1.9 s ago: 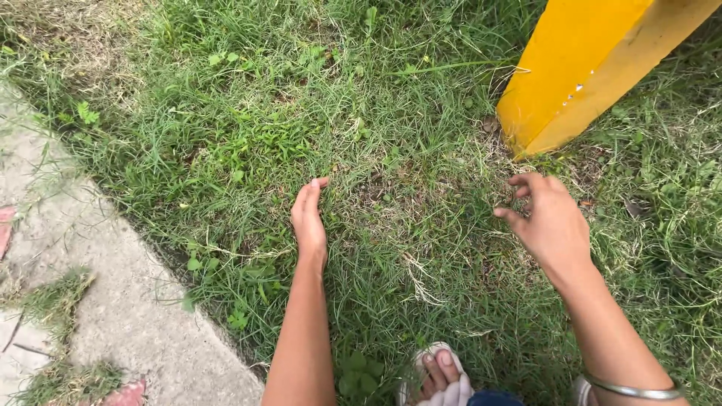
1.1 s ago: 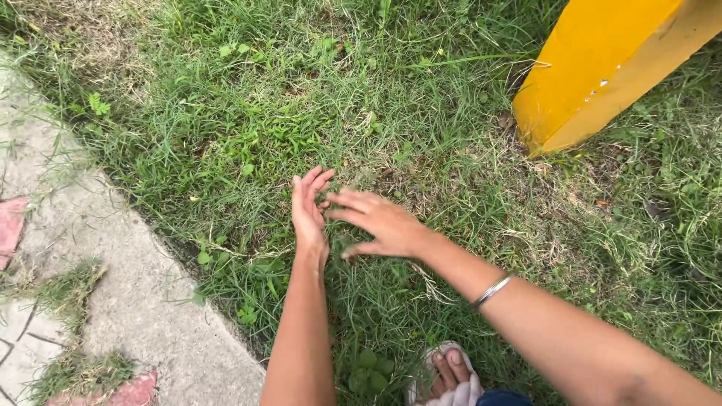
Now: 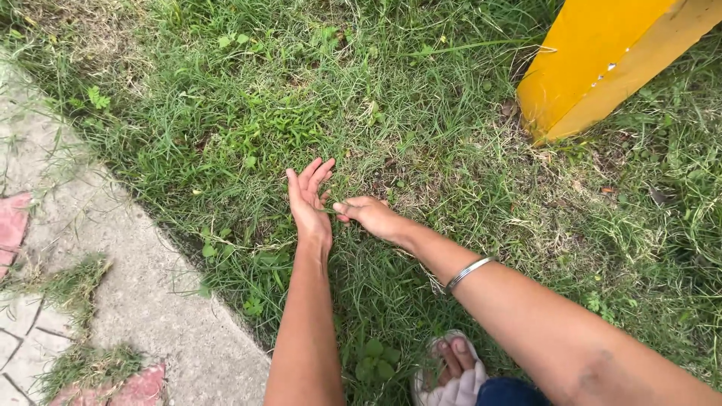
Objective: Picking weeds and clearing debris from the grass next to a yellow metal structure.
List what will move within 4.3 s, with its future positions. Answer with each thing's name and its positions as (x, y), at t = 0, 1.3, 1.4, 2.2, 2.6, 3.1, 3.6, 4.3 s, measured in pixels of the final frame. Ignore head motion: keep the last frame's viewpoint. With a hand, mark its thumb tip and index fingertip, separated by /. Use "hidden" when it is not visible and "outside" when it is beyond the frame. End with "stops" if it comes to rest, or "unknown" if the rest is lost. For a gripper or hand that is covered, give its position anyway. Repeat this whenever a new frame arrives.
small pinch of grass blades: (335, 211) (509, 183) hidden hidden hidden hidden hidden hidden
small tuft of grass: hidden hidden hidden (366, 229) (371, 217) (396, 220) (434, 200) hidden
left hand: (287, 171)/(318, 158) (326, 173)/(323, 161) (328, 177)/(324, 162) (321, 173)/(322, 161) (321, 172)/(322, 161) (321, 172)/(322, 162) (321, 172)/(321, 161) (359, 194)/(339, 169)
right hand: (335, 205)/(343, 226) (515, 191)/(520, 183) (521, 196)/(523, 179) (356, 231)/(353, 228) (358, 200)/(367, 225) (387, 174)/(389, 195) (437, 160)/(430, 187) (432, 202)/(428, 169)

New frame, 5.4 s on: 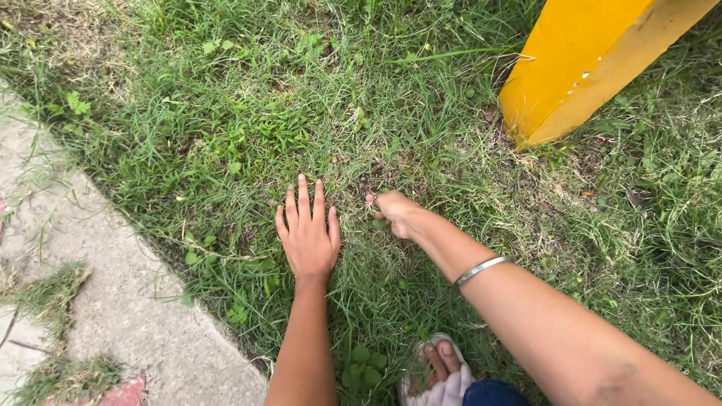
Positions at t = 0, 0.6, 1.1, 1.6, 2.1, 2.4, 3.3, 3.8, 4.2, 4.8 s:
small clump of green grass: (376, 210) (380, 228) (384, 221) (389, 201) (491, 201) hidden hidden hidden hidden hidden
left hand: (332, 209)/(317, 180) (333, 210)/(316, 182) (333, 209)/(316, 180) (334, 209)/(317, 179) (334, 211)/(317, 182) (334, 211)/(318, 182) (333, 211)/(316, 182) (423, 208)/(424, 183) (361, 204)/(403, 175) (316, 213)/(297, 186)
right hand: (367, 195)/(366, 206) (371, 246)/(375, 206) (386, 198)/(377, 218) (387, 193)/(377, 213) (498, 191)/(491, 186) (490, 191)/(498, 177) (479, 201)/(491, 173) (484, 171)/(449, 137) (431, 194)/(401, 155) (356, 271)/(337, 231)

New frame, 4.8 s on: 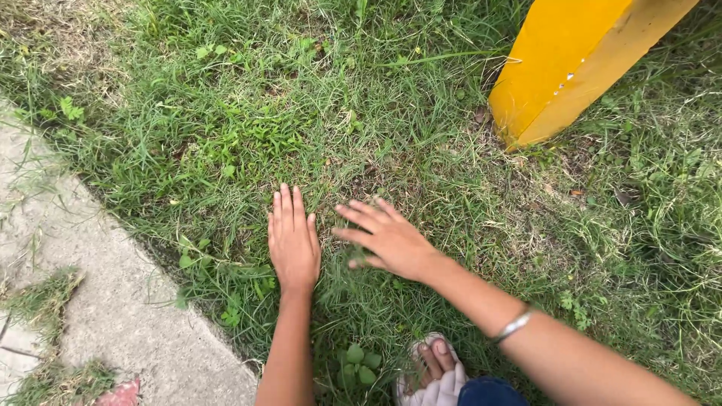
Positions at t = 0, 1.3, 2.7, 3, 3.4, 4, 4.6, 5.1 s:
bunch of green grass blades: hidden (351, 229) (364, 201) (358, 204) (356, 211) (360, 211) (350, 213) (350, 212)
right hand: (351, 268)/(332, 229) (350, 227)/(350, 235) (365, 187)/(366, 207) (355, 190)/(360, 210) (344, 239)/(359, 203) (370, 205)/(362, 222) (348, 212)/(359, 226) (344, 212)/(361, 223)

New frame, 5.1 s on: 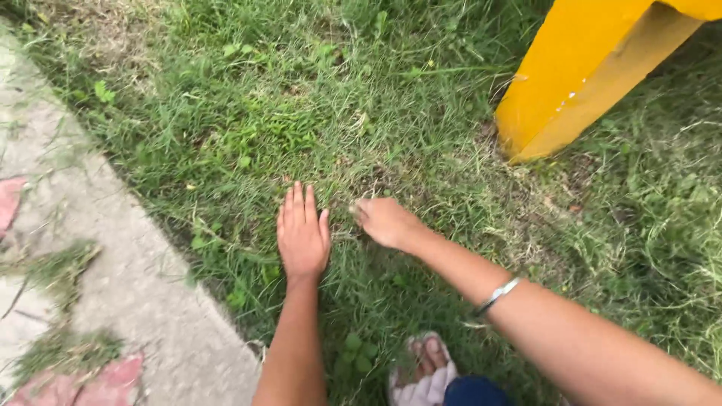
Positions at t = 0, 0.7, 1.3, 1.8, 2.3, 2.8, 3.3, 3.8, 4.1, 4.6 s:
bunch of green grass blades: (357, 211) (357, 222) (355, 204) (419, 139) hidden hidden hidden hidden hidden hidden
wisp of dry straw: hidden hidden hidden (363, 202) (363, 202) (363, 202) (363, 202) (363, 202) (357, 221) (374, 198)
right hand: (351, 210)/(366, 223) (356, 218)/(359, 233) (359, 199)/(361, 218) (421, 150)/(419, 163) (482, 181)/(507, 160) (459, 223)/(484, 191) (454, 210)/(472, 176) (385, 230)/(368, 177) (362, 229)/(345, 199) (369, 189)/(360, 207)

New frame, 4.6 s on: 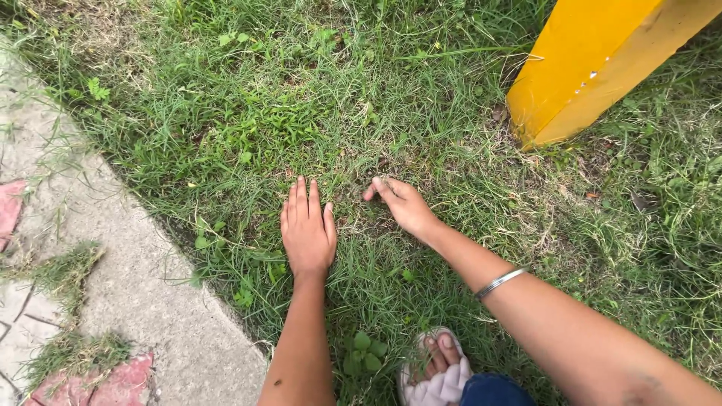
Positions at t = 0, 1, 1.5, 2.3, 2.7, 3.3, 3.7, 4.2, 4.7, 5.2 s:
tuft of green and dry grass: hidden hidden hidden (359, 232) (363, 234) (464, 156) (489, 187) hidden hidden hidden
right hand: (375, 180)/(366, 199) (488, 178)/(539, 156) (454, 187)/(457, 154) (356, 233)/(353, 229) (358, 219)/(353, 225) (468, 152)/(465, 155) (493, 182)/(510, 195) (384, 235)/(376, 176) (353, 233)/(352, 227) (354, 204)/(367, 153)

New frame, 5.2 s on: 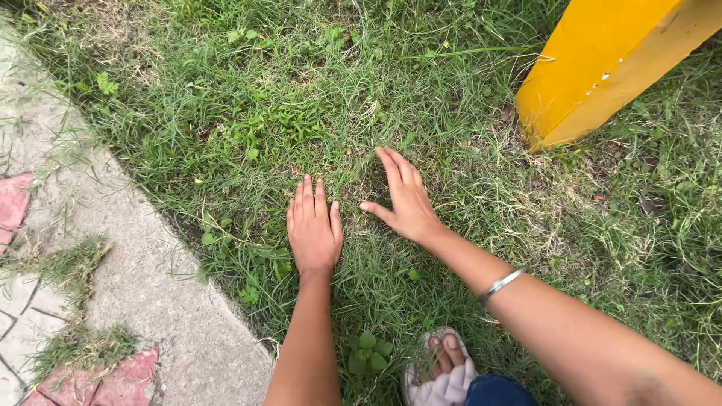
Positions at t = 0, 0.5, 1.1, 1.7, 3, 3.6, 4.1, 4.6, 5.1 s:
handful of grass and weeds: hidden (361, 170) (361, 160) (356, 147) (419, 134) (488, 143) (506, 187) (528, 165) hidden
right hand: (360, 204)/(374, 152) (349, 191)/(352, 153) (352, 175)/(365, 144) (351, 160)/(351, 151) (425, 139)/(418, 148) (490, 142)/(490, 143) (506, 197)/(517, 165) (521, 175)/(519, 159) (505, 165)/(507, 157)

